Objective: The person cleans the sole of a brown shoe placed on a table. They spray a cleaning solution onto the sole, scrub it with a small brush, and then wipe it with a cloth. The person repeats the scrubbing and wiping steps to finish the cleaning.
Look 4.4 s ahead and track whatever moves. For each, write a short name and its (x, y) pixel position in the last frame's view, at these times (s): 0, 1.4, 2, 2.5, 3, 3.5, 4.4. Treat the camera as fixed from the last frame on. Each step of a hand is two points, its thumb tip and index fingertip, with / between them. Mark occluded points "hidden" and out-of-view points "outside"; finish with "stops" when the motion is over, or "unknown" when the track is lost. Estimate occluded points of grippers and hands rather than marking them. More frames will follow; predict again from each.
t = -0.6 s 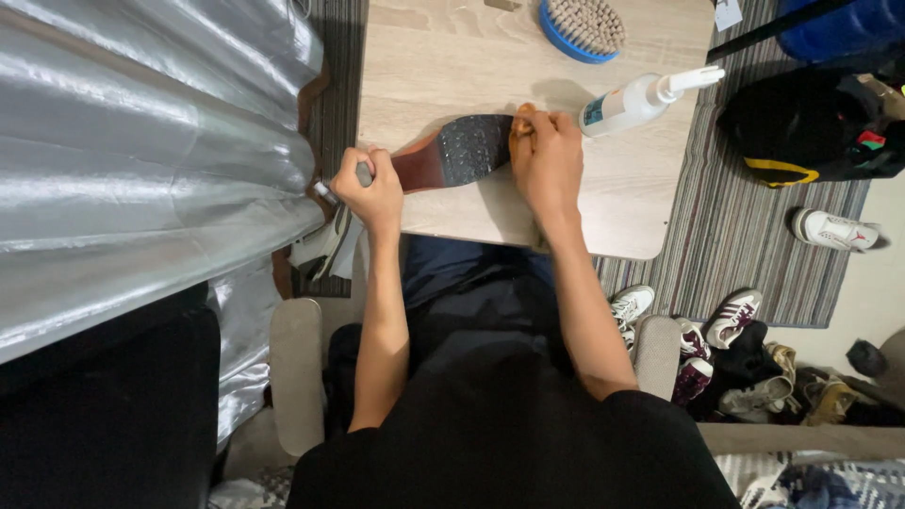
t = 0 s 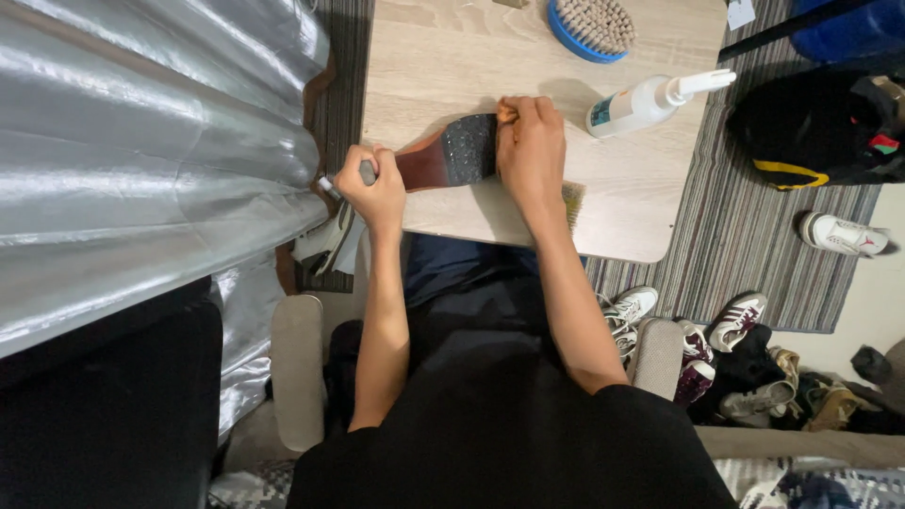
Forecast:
orange cloth: (506, 115) (495, 141) (500, 139) (481, 136) (459, 132) (555, 226) (656, 169)
right hand: (514, 123)/(504, 99) (502, 159)/(497, 142) (506, 163)/(503, 143) (490, 153)/(483, 137) (466, 148)/(458, 141) (575, 182)/(565, 202) (586, 124)/(695, 88)

